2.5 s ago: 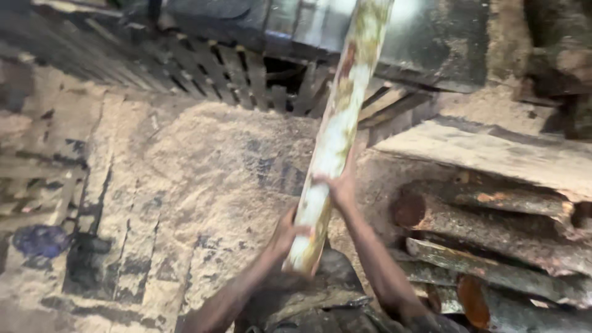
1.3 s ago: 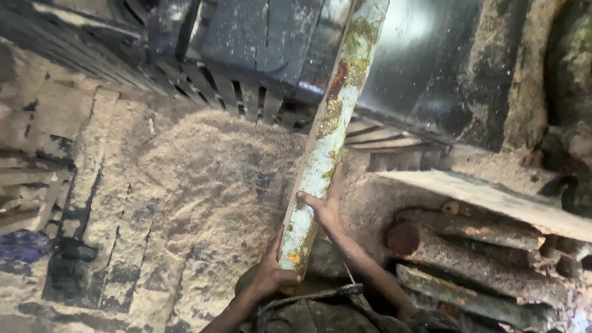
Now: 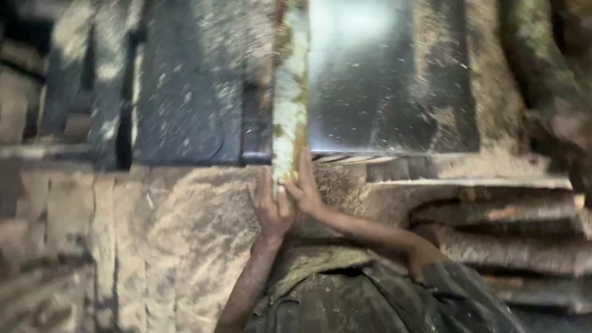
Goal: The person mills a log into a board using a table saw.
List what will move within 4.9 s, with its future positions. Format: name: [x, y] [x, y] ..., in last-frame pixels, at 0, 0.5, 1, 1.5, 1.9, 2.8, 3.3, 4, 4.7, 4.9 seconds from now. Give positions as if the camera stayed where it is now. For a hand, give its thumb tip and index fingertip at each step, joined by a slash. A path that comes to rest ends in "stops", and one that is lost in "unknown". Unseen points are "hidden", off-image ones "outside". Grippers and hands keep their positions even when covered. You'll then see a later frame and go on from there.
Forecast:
pale white-barked log: [291, 83] [261, 55] outside hidden hidden hidden hidden hidden hidden hidden
short mossy log with a knobby end: [546, 60] [546, 60] [502, 71] [460, 62] [368, 80] [305, 167] [301, 156] [297, 127] [287, 80] [288, 63]
left hand: [278, 189]/[266, 169] [225, 133]/[209, 121] [499, 108]/[478, 98] [400, 122]/[392, 79] [419, 143]/[386, 112] [295, 214]/[328, 208] [291, 210]/[297, 203] [324, 224]/[324, 210] [314, 169]/[311, 161] [314, 150]/[309, 145]
right hand: [284, 178]/[304, 149] [508, 154]/[512, 153] [521, 148]/[520, 149] [419, 159]/[409, 132] [442, 87]/[432, 73] [338, 287]/[357, 244] [329, 265]/[332, 215] [330, 238]/[335, 193] [320, 181]/[323, 137] [320, 163]/[322, 120]

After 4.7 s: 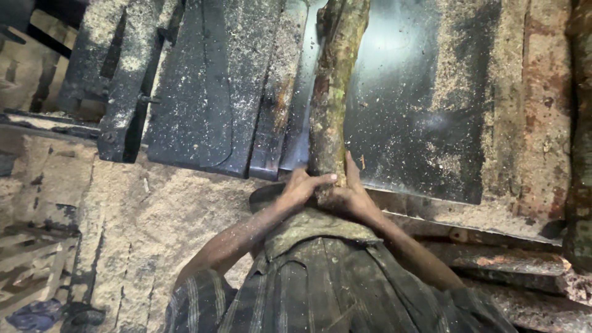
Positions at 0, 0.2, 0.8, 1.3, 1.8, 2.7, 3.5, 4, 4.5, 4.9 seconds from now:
short mossy log with a knobby end: [331, 88] [336, 72] [332, 42] [349, 38] [364, 63] [388, 104] [316, 147] [320, 118] [325, 83] [332, 51]
rust-stained dark guide plank: [279, 93] [279, 93] [279, 93] [286, 104] [276, 169] [275, 89] stops
left hand: [333, 178]/[331, 170] [337, 160]/[332, 155] [320, 129]/[320, 127] [277, 162]/[275, 162] [271, 258]/[264, 249] [316, 194]/[306, 174] [302, 262]/[287, 220] [307, 230]/[290, 194] [314, 179]/[298, 150] [321, 131]/[308, 110]
right hand: [335, 192]/[348, 151] [339, 174]/[352, 134] [337, 115]/[349, 74] [319, 131]/[332, 119] [272, 233]/[277, 195] [351, 143]/[389, 119] [301, 241]/[323, 209] [307, 214]/[327, 185] [316, 160]/[333, 136] [331, 103]/[341, 91]

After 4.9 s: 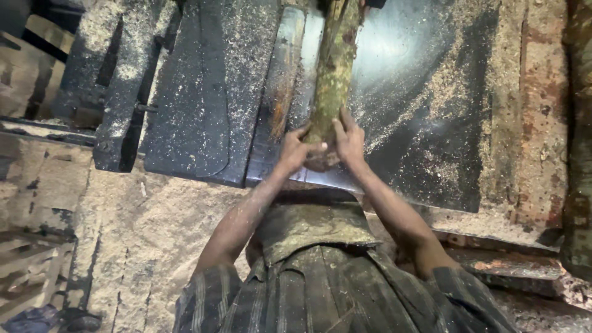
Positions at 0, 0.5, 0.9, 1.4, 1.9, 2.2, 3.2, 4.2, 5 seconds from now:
short mossy log with a knobby end: [336, 65] [338, 70] [330, 47] [330, 47] [390, 93] [318, 175] [304, 118] [310, 74] [317, 31]
rust-stained dark guide plank: [279, 97] [279, 97] [275, 90] [281, 85] stops
thin dark spacer strip: [214, 88] [214, 88] [222, 103] [257, 126] [266, 88] [266, 88] [266, 88] [266, 88] [255, 80]
left hand: [324, 148]/[310, 124] [255, 132]/[219, 114] [245, 189]/[220, 170] [242, 235]/[245, 221] [263, 173]/[261, 159] [297, 289]/[296, 254] [280, 226]/[284, 211] [282, 172]/[279, 154] [283, 70]/[275, 64]
right hand: [334, 119]/[345, 106] [342, 117]/[339, 113] [266, 149]/[260, 151] [351, 159]/[351, 154] [366, 135]/[379, 129] [284, 251]/[321, 207] [276, 187]/[308, 150] [291, 176]/[315, 152] [359, 207]/[374, 197]

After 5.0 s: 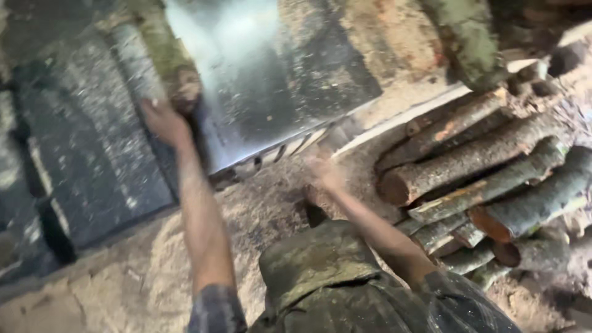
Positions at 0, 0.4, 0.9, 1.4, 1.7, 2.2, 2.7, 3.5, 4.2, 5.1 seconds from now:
short mossy log with a knobby end: [165, 46] outside hidden hidden hidden hidden hidden hidden hidden hidden
long green log with orange knots: [461, 32] [474, 32] [416, 5] [314, 25] [288, 27] [262, 68] [327, 190] [308, 230] [280, 207] [242, 143]
rust-stained dark guide plank: [148, 102] [148, 102] [148, 102] [148, 102] [172, 97] [177, 110] stops
thin dark spacer strip: [147, 122] [138, 123] [136, 110] [96, 111] [103, 130] stops
left hand: [160, 100]/[151, 98] [185, 198]/[173, 202] [151, 170]/[148, 181] [127, 157]/[106, 155] [205, 125]/[199, 114] [261, 140]/[275, 137] [370, 299]/[360, 274] outside/[360, 311] outside/[334, 298] [311, 265]/[310, 246]
right hand: [309, 164]/[316, 148] [527, 91]/[501, 95] [441, 121]/[464, 94] [328, 122]/[348, 66] [305, 115]/[336, 56] [276, 155]/[303, 108] [363, 286]/[358, 254] outside/[361, 291] [338, 328]/[334, 283] [302, 255]/[302, 223]

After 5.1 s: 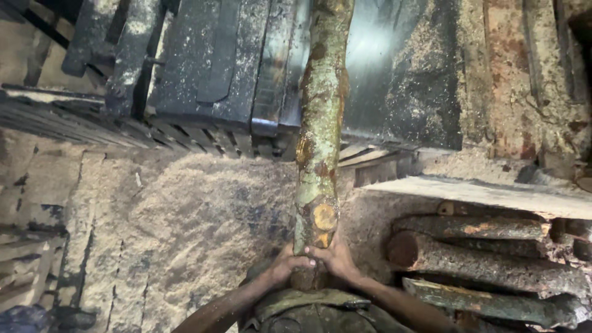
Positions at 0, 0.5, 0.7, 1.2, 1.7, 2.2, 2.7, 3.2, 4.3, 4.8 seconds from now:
long green log with orange knots: [323, 120] [328, 88] [330, 72] [337, 41] [338, 16] [338, 10] outside outside [353, 188] [339, 218]
left hand: [309, 263]/[316, 246] [313, 230]/[316, 207] [314, 217]/[319, 203] [328, 188]/[317, 160] [331, 130]/[320, 115] [318, 109]/[296, 89] [317, 132]/[298, 105] [306, 144]/[292, 124] [327, 282]/[328, 272] outside/[326, 319]
right hand: [308, 248]/[322, 222] [311, 214]/[325, 187] [312, 201]/[328, 176] [320, 156]/[341, 123] [339, 77]/[348, 66] [349, 22]/[357, 20] [360, 15]/[359, 17] [357, 164]/[351, 164] [333, 271]/[353, 240] [333, 324]/[345, 291]

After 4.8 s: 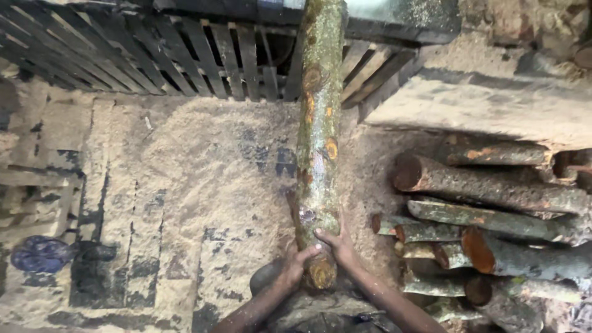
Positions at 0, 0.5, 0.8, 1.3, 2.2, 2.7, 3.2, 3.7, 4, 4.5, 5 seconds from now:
long green log with orange knots: [320, 130] [308, 110] [296, 87] [299, 45] outside outside outside outside outside outside [340, 70]
left hand: [317, 247]/[316, 234] [307, 240]/[306, 225] [298, 226]/[301, 218] [297, 189]/[297, 175] [295, 126]/[290, 101] [300, 59]/[287, 37] outside [301, 8]/outside [291, 72]/[272, 47] [282, 110]/[271, 110] [319, 170]/[316, 157]
right hand: [319, 232]/[332, 207] [309, 224]/[334, 196] [298, 207]/[324, 180] [298, 173]/[320, 150] [311, 133]/[328, 94] [318, 54]/[332, 23] outside outside [348, 40]/[369, 21] outside [314, 146]/[340, 107]

